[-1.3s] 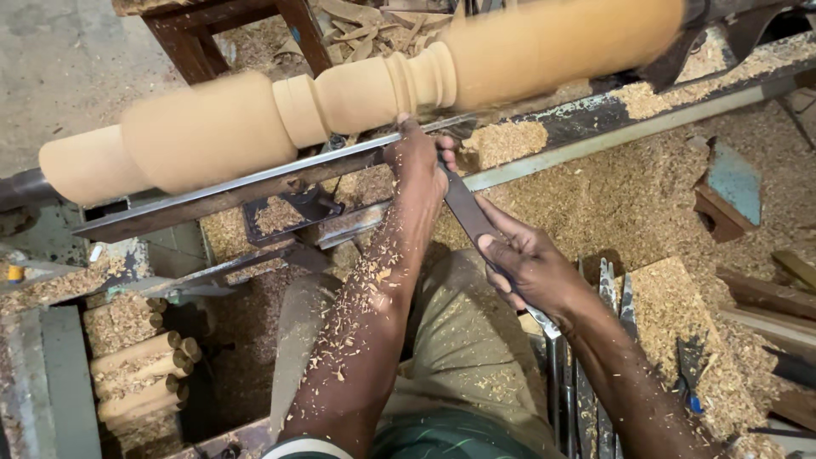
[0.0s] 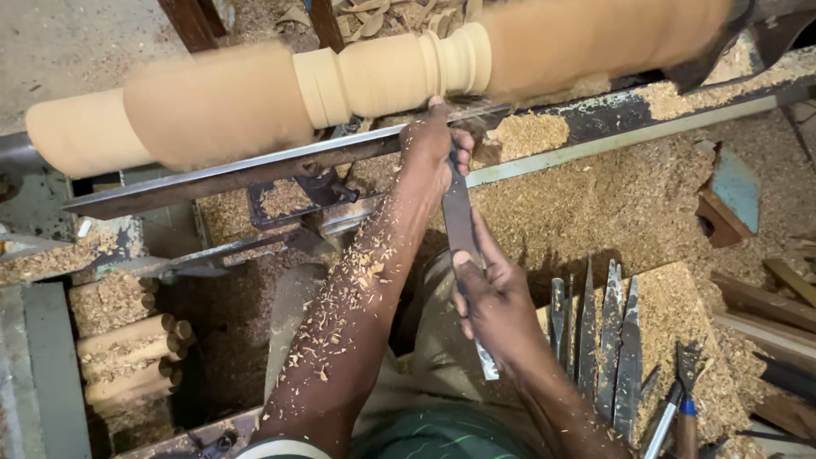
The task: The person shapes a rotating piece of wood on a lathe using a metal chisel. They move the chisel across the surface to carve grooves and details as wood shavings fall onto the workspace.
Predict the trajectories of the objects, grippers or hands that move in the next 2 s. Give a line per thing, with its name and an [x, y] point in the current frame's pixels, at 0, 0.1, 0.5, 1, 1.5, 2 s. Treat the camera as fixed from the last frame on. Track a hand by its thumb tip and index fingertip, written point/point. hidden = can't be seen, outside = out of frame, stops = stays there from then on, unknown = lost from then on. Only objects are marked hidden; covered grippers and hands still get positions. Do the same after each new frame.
flat metal chisel: [462, 242] [466, 241] [486, 230] [508, 251] [641, 378] [650, 367]
left hand: [437, 98]/[461, 125] [435, 97]/[458, 126] [430, 95]/[462, 127] [443, 129]/[470, 145] [404, 305]/[411, 303] [385, 353]/[377, 328]
right hand: [457, 264]/[478, 211] [463, 261]/[478, 206] [489, 251]/[494, 199] [517, 283]/[515, 231] [640, 396]/[638, 393] [627, 389]/[653, 384]

